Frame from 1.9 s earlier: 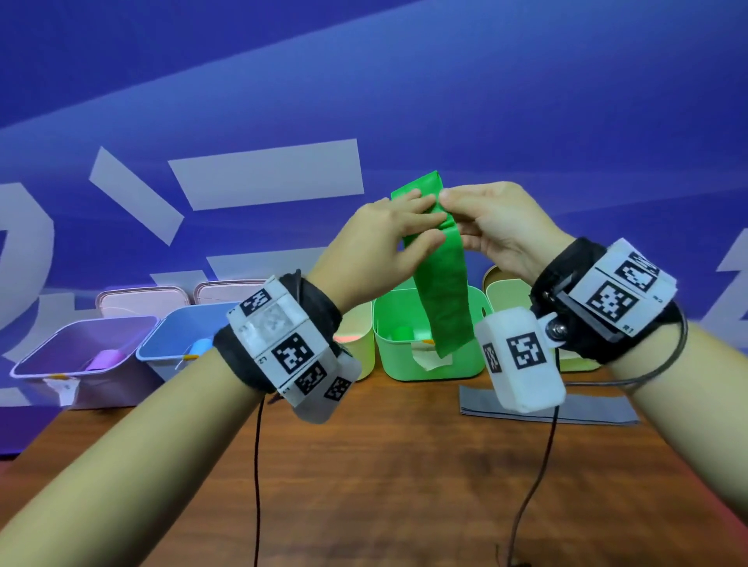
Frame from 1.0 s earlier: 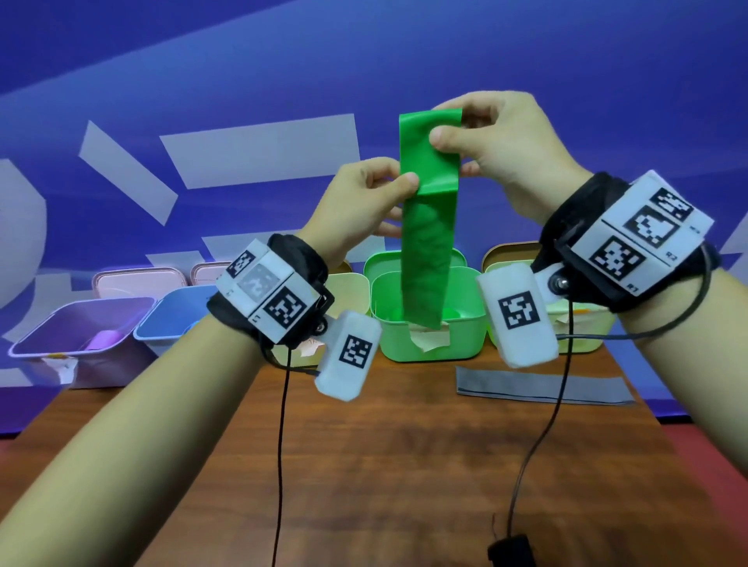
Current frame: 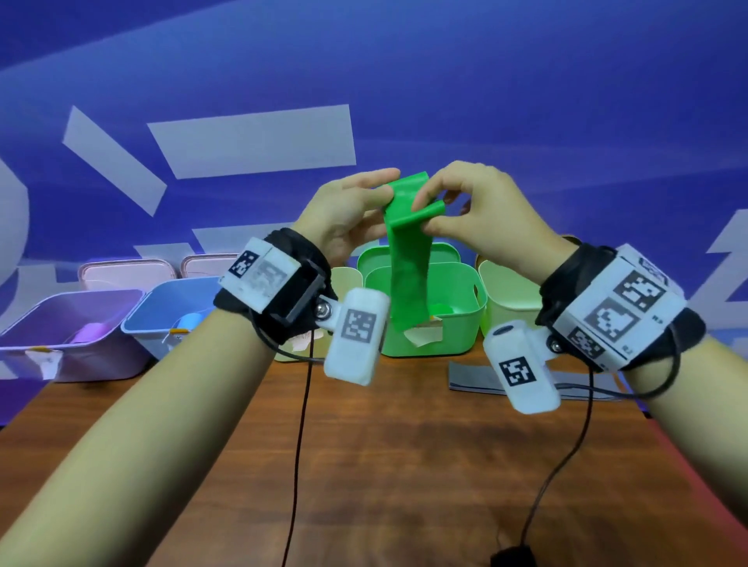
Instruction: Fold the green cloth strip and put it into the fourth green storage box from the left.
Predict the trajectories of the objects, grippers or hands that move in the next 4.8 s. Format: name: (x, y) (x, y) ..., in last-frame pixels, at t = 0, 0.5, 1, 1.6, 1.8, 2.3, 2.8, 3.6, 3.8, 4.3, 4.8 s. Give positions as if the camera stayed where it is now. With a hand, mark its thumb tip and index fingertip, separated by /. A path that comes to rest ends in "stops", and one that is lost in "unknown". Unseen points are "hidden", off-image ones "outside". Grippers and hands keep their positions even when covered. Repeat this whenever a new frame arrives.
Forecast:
green cloth strip: (409, 246) (406, 244) (395, 220) (425, 224) (416, 223) (427, 222) (412, 231) (407, 205) (416, 216) (423, 231) (428, 250)
left hand: (390, 194)/(401, 174) (381, 187)/(398, 173) (365, 184)/(375, 161) (411, 200)/(408, 194) (407, 210)/(394, 186) (416, 203)/(433, 224) (383, 216)/(405, 207) (390, 211)/(389, 189) (397, 201)/(396, 200) (404, 224)/(406, 221) (412, 250)/(406, 253)
right hand: (418, 230)/(409, 211) (404, 209)/(399, 210) (398, 211)/(396, 197) (426, 188)/(421, 213) (421, 180)/(412, 190) (425, 167)/(432, 161) (420, 237)/(417, 223) (425, 216)/(426, 220) (432, 222)/(430, 218) (436, 231)/(427, 228) (441, 252)/(448, 248)

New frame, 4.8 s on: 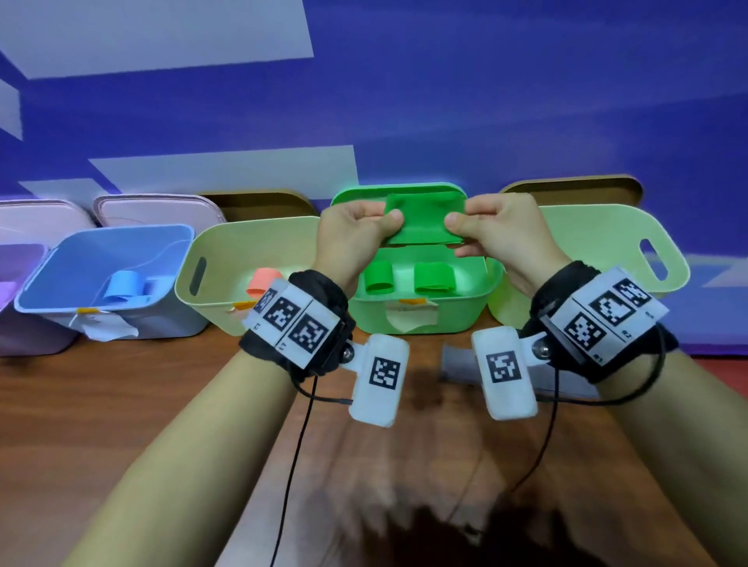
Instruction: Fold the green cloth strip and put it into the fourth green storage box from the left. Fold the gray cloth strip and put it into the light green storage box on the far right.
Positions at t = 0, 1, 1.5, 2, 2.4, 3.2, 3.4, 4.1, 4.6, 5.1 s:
green cloth strip: (423, 219) (399, 277) (384, 295) (383, 296) (383, 296) hidden hidden hidden hidden hidden
gray cloth strip: (540, 375) (540, 375) (540, 375) (540, 375) (540, 375) (537, 371) (539, 370) (545, 370) (539, 371) (488, 398)
left hand: (398, 215)/(391, 216) (388, 276)/(386, 275) (376, 284)/(373, 299) (375, 275)/(372, 289) (394, 256)/(392, 261) (461, 364)/(446, 345) (461, 354)/(437, 344) (451, 369)/(449, 358) (503, 352)/(502, 324) (464, 298)/(465, 296)
right hand: (443, 217)/(454, 206) (413, 282)/(414, 273) (397, 298)/(397, 301) (408, 287)/(405, 294) (435, 270)/(426, 278) (587, 385)/(614, 367) (613, 386)/(656, 380) (640, 381)/(638, 379) (541, 333)/(541, 333) (525, 275)/(521, 260)

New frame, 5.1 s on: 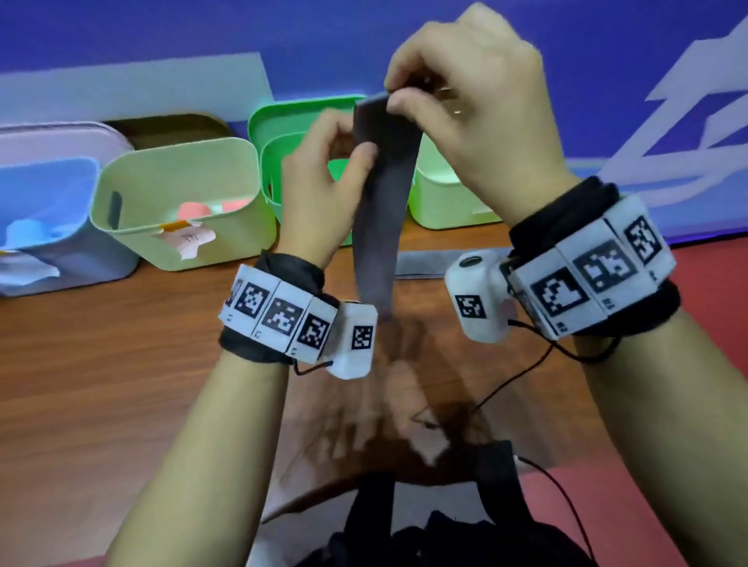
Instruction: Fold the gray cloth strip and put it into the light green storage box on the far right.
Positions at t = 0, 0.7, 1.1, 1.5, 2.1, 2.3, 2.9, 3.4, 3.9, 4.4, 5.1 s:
gray cloth strip: (382, 199) (221, 3) outside outside outside outside outside outside outside outside outside
left hand: (366, 147)/(366, 144) outside outside outside outside outside outside outside outside outside outside
right hand: (397, 88)/(398, 86) outside outside outside unknown

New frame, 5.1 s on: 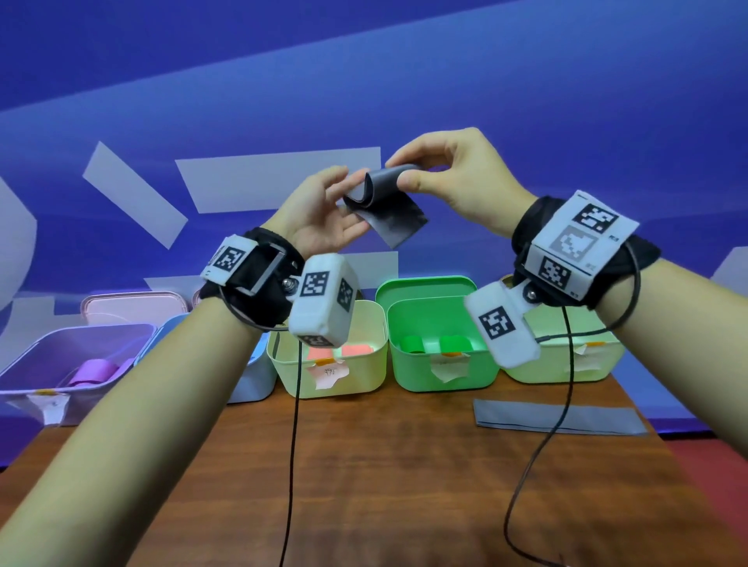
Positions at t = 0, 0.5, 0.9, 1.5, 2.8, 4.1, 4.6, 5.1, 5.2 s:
gray cloth strip: (387, 202) (358, 187) (370, 193) (360, 236) (578, 238) (536, 324) (527, 335) stops
left hand: (355, 179)/(373, 175) (337, 179)/(339, 146) (344, 185)/(365, 181) (350, 233)/(353, 220) (543, 236)/(540, 224) (519, 324)/(524, 315) unknown
right hand: (399, 178)/(389, 168) (380, 188)/(389, 157) (379, 199)/(371, 166) (380, 221)/(374, 205) (608, 236)/(598, 220) (548, 325)/(549, 323) (539, 328)/(536, 330) (561, 315)/(553, 320) (566, 316)/(557, 323)

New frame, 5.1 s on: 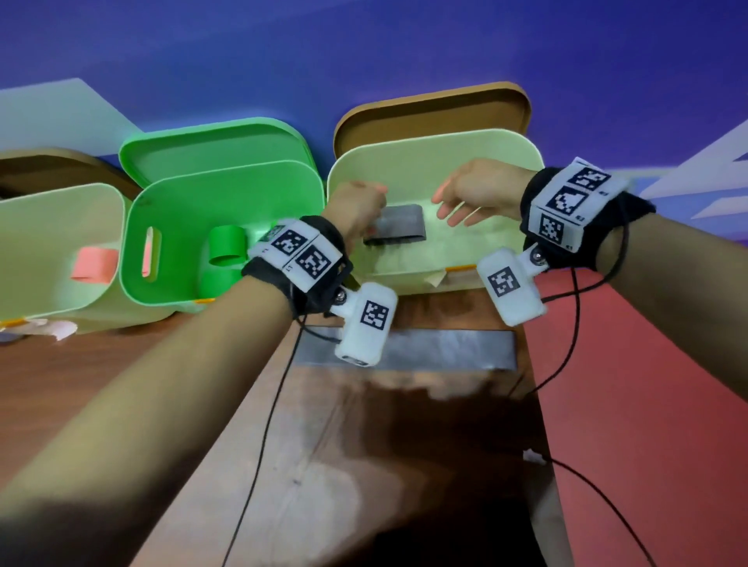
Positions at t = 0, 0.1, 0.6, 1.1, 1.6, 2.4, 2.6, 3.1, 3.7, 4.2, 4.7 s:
gray cloth strip: (407, 348) (407, 348) (407, 348) (400, 347) (397, 349) (332, 406) (322, 469) (179, 472) outside outside outside
left hand: (378, 198)/(389, 194) (371, 202)/(387, 196) (326, 327)/(336, 330) (320, 349)/(301, 323) (298, 341)/(300, 338) (184, 387)/(171, 383) (245, 445)/(213, 459) (187, 508)/(207, 468) outside outside outside
right hand: (443, 193)/(431, 202) (445, 200)/(429, 212) (414, 287)/(392, 288) (399, 360)/(384, 321) (413, 369)/(388, 334) (358, 358)/(379, 375) (327, 363)/(308, 395) (184, 364)/(147, 392) outside outside outside

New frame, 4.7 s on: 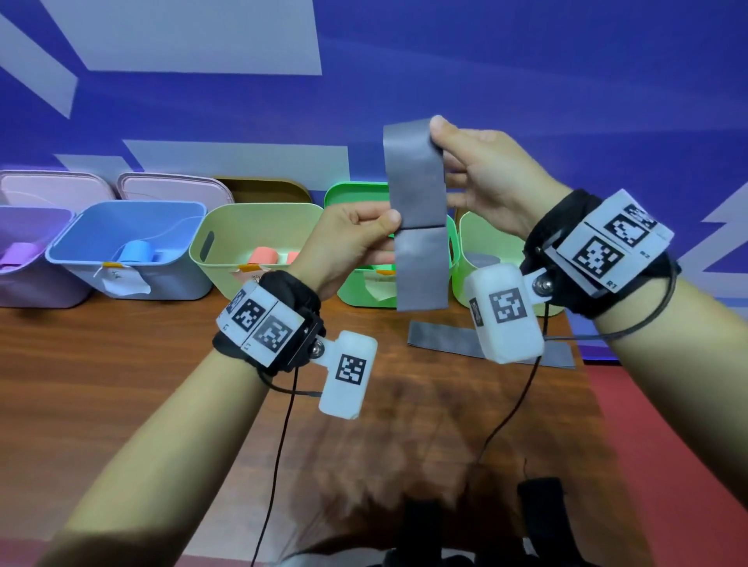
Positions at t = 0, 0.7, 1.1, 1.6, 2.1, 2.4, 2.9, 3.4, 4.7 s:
gray cloth strip: (417, 214) (402, 160) (385, 187) (374, 154) (384, 170) (373, 165) (397, 148) (463, 170) (555, 234)
left hand: (398, 214)/(413, 212) (366, 181)/(381, 168) (355, 157)/(370, 167) (352, 157)/(346, 141) (369, 173)/(372, 158) (357, 168)/(364, 154) (376, 159)/(384, 146) (450, 172)/(449, 163) (539, 227)/(546, 216)
right hand: (422, 124)/(411, 147) (419, 141)/(425, 116) (402, 214)/(384, 183) (403, 168)/(402, 135) (405, 169)/(406, 158) (407, 143)/(412, 142) (436, 153)/(422, 145) (493, 199)/(494, 179) (580, 239)/(573, 240)

